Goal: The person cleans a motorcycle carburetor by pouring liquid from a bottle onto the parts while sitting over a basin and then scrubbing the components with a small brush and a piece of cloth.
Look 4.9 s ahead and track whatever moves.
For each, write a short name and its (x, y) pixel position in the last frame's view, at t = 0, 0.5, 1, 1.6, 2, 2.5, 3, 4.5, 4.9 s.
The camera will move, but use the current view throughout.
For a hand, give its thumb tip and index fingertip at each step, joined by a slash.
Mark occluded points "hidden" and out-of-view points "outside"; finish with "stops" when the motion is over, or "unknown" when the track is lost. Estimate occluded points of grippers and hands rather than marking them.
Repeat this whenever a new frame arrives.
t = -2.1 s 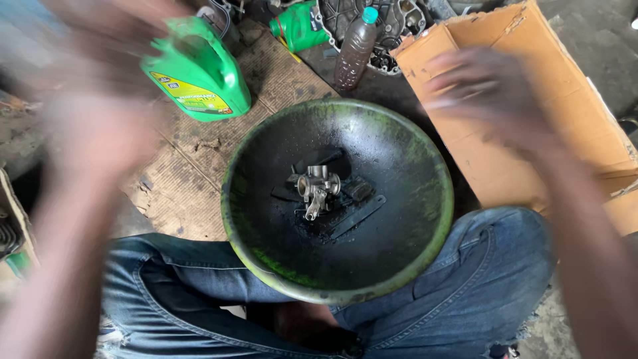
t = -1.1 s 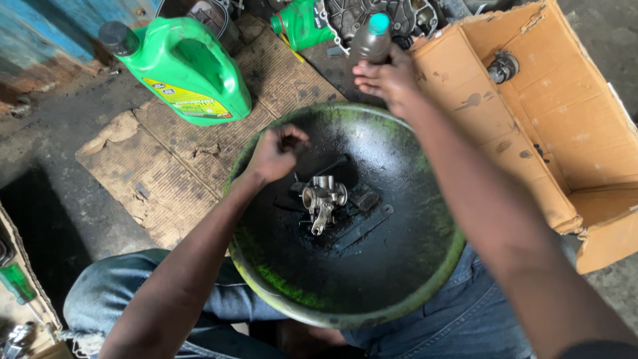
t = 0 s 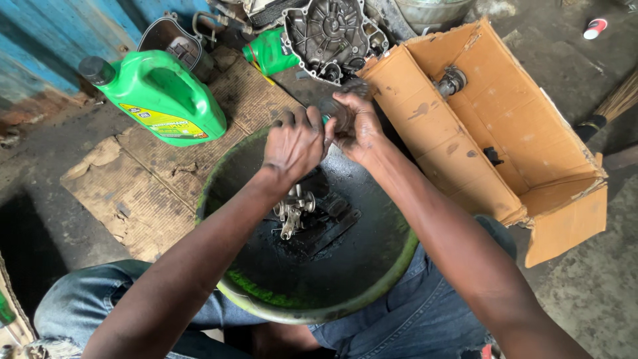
clear plastic bottle: (348, 104) (353, 104) (339, 116) (335, 122) (333, 123) (343, 115) (343, 118) (333, 104) (346, 87)
teal bottle cap: (326, 120) (313, 136) (300, 153) (277, 176) (275, 181) (279, 182) (310, 143) (326, 100) (349, 71)
left hand: (332, 122)/(306, 121) (315, 113)/(311, 140) (299, 130)/(302, 153) (284, 152)/(283, 179) (285, 158)/(287, 178) (290, 160)/(288, 174) (304, 121)/(314, 157) (336, 120)/(308, 93) (307, 210)/(286, 165)
right hand: (338, 93)/(336, 101) (338, 100)/(330, 106) (325, 112)/(323, 116) (321, 125)/(317, 124) (318, 130)/(317, 125) (328, 120)/(327, 116) (338, 102)/(324, 114) (336, 76)/(324, 82) (360, 63)/(340, 76)

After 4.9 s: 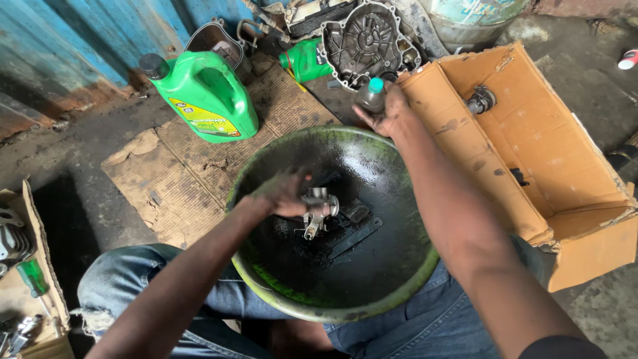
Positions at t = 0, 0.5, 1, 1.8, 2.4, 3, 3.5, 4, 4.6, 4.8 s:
teal bottle cap: (376, 86) (382, 73) stops
metal carburetor: (319, 208) (313, 207) (302, 192) (294, 182) (301, 184) (293, 181) (294, 178) (297, 185) (294, 178) (294, 180)
small gray scrubbing cloth: (357, 212) (357, 212) (345, 207) (338, 169) (318, 177) (315, 174) (311, 171) (301, 181) stops
left hand: (328, 214)/(309, 170) (312, 235)/(308, 186) (304, 205)/(304, 179) (287, 159)/(303, 164) (298, 157)/(307, 169) (283, 151)/(302, 161) (286, 152)/(304, 162) (292, 157)/(307, 167) (284, 156)/(301, 164) (284, 158)/(300, 167)
right hand: (385, 79)/(365, 90) (385, 109)/(378, 117) (344, 215)/(348, 191) (346, 178)/(342, 157) (338, 190)/(317, 171) (342, 181)/(320, 167) (340, 177)/(318, 164) (325, 191)/(304, 177) (333, 190)/(313, 177) (319, 190)/(314, 176)

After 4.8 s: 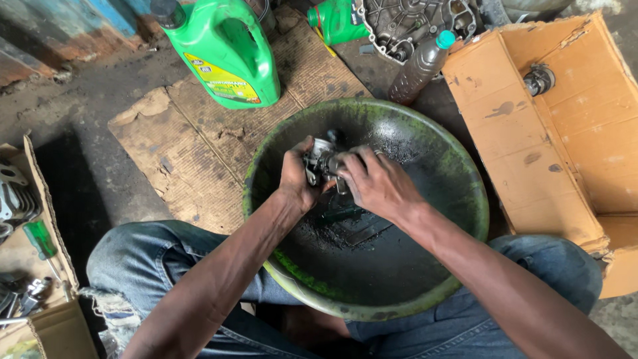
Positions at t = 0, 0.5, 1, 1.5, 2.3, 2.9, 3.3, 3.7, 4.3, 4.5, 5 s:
metal carburetor: (323, 163) (327, 165) (328, 162) (326, 160) (323, 173) (327, 179) (331, 182) (336, 184) (330, 185) (330, 185) (325, 179)
small gray scrubbing cloth: (338, 164) (348, 165) (350, 171) (350, 174) (371, 152) (347, 158) (345, 161) (346, 164) stops
left hand: (310, 135)/(327, 146) (317, 140)/(327, 150) (320, 135)/(328, 149) (319, 136)/(326, 149) (320, 140)/(333, 160) (320, 144)/(335, 156) (326, 147)/(337, 159) (333, 150)/(341, 163) (327, 149)/(337, 161) (327, 148)/(339, 162) (317, 143)/(339, 157)
right hand: (348, 175)/(344, 158) (358, 180)/(349, 166) (348, 170)/(355, 164) (338, 173)/(342, 173) (370, 163)/(371, 154) (343, 165)/(353, 142) (345, 172)/(345, 155) (369, 174)/(343, 157) (366, 178)/(343, 169) (363, 175)/(337, 163) (360, 169)/(343, 161)

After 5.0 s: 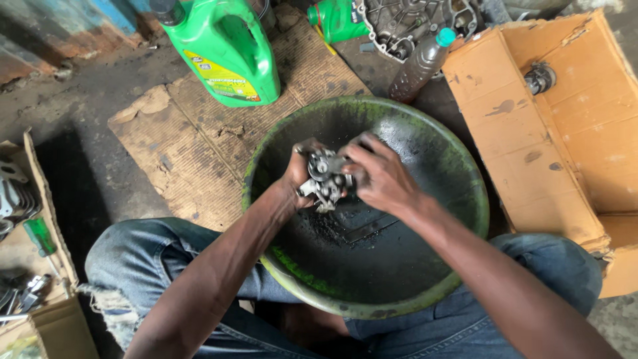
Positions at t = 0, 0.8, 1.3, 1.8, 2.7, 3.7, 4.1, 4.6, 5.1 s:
metal carburetor: (325, 177) (319, 155) (319, 157) (322, 158) (318, 150) (323, 161) (319, 152) (323, 150) (329, 155)
small gray scrubbing cloth: (347, 163) (366, 148) (342, 163) (349, 164) (340, 175) (347, 176) (376, 139) (361, 145) (350, 162)
left hand: (318, 140)/(339, 154) (291, 126)/(335, 147) (285, 137)/(320, 142) (288, 136)/(322, 142) (278, 135)/(309, 138) (292, 128)/(328, 143) (297, 119)/(329, 139) (306, 118)/(332, 149) (312, 128)/(334, 147)
right hand: (360, 166)/(344, 158) (377, 156)/(363, 147) (358, 171)/(337, 156) (366, 177)/(350, 159) (349, 184)/(347, 166) (351, 184)/(348, 175) (375, 145)/(376, 128) (373, 154)/(361, 140) (367, 162)/(346, 147)

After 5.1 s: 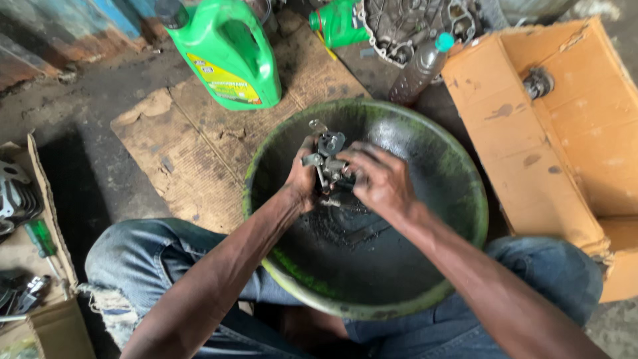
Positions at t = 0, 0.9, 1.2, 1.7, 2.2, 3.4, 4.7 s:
metal carburetor: (330, 161) (328, 176) (325, 164) (331, 167) (329, 166) (329, 170) (323, 177)
small gray scrubbing cloth: (351, 168) (368, 169) (368, 150) (352, 159) (351, 165) (359, 156) (352, 163)
left hand: (315, 134)/(336, 153) (328, 142)/(346, 156) (318, 134)/(339, 151) (322, 148)/(342, 173) (316, 148)/(339, 169) (319, 155)/(338, 179) (317, 164)/(327, 186)
right hand: (368, 168)/(347, 153) (379, 171)/(366, 158) (384, 154)/(366, 140) (370, 164)/(351, 150) (367, 169)/(345, 152) (375, 154)/(358, 149) (378, 154)/(365, 154)

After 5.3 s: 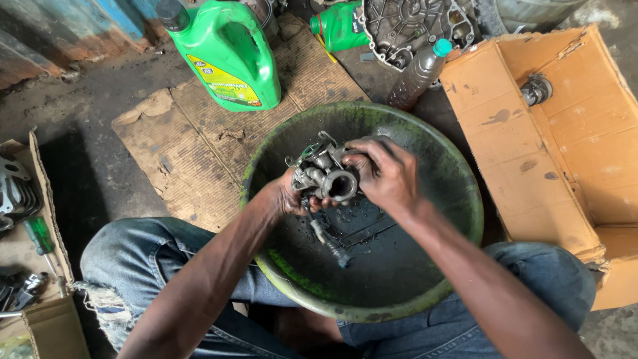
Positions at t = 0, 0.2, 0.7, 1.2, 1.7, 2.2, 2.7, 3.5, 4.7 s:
metal carburetor: (326, 174) (326, 173) (319, 172) (317, 160) (316, 158) (327, 155) (324, 155) (332, 158) (335, 167)
small gray scrubbing cloth: (349, 157) (349, 157) (374, 151) (373, 148) (338, 160) (364, 148) (372, 158) (349, 151) (361, 147)
left hand: (327, 171)/(338, 190) (328, 168)/(343, 190) (317, 154)/(337, 178) (301, 146)/(335, 169) (308, 149)/(331, 161) (312, 134)/(336, 147) (304, 136)/(333, 137) (317, 150)/(341, 153) (326, 141)/(333, 156)
right hand: (354, 154)/(346, 150) (361, 148)/(346, 144) (384, 161)/(373, 141) (369, 154)/(378, 137) (338, 168)/(349, 156) (356, 151)/(383, 131) (375, 170)/(381, 148) (351, 158)/(362, 147) (361, 153)/(369, 145)

